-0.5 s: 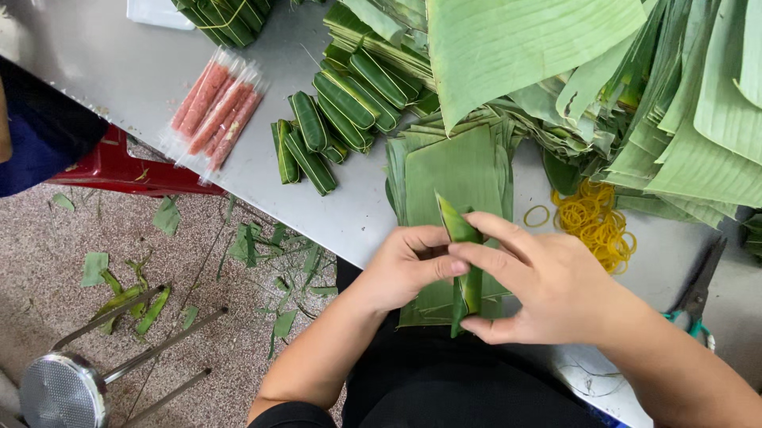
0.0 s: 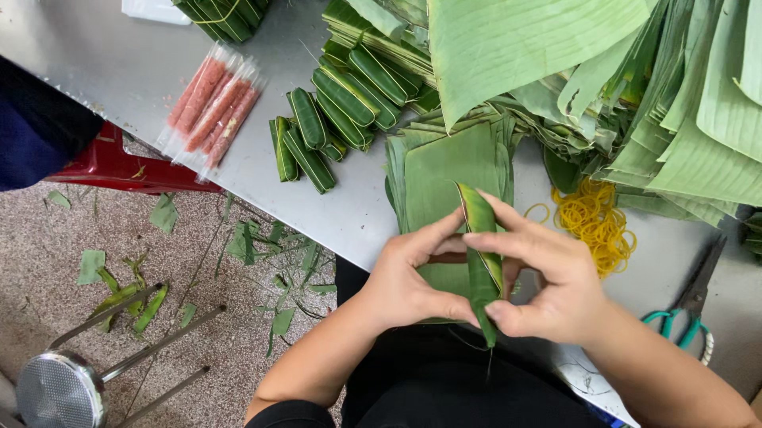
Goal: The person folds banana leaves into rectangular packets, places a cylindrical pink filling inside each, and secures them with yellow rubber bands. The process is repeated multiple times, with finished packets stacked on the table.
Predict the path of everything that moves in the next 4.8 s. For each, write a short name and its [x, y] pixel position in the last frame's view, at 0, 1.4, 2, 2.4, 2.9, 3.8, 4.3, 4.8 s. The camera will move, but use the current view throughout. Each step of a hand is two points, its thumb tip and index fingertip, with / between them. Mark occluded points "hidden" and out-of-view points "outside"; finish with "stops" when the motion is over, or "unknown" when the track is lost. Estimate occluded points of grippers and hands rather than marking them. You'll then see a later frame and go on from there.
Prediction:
rolled banana leaf packet: [482, 262] [476, 300] [479, 281] [488, 289] [491, 307] [461, 282] [435, 230] [425, 229]
yellow rubber band: [537, 214] [537, 214] [537, 214] [537, 214] [537, 214] [479, 240] [448, 254] [440, 253]
left hand: [476, 323]/[465, 204] [474, 323]/[496, 279] [476, 314]/[475, 239] [465, 310]/[493, 261] [491, 323]/[489, 260] [452, 335]/[464, 224] [456, 277]/[423, 190] [417, 258]/[439, 195]
right hand: [493, 308]/[485, 234] [483, 327]/[482, 317] [495, 314]/[496, 269] [509, 277]/[490, 263] [504, 276]/[492, 269] [496, 258]/[495, 254] [479, 308]/[477, 303] [463, 318]/[464, 293]

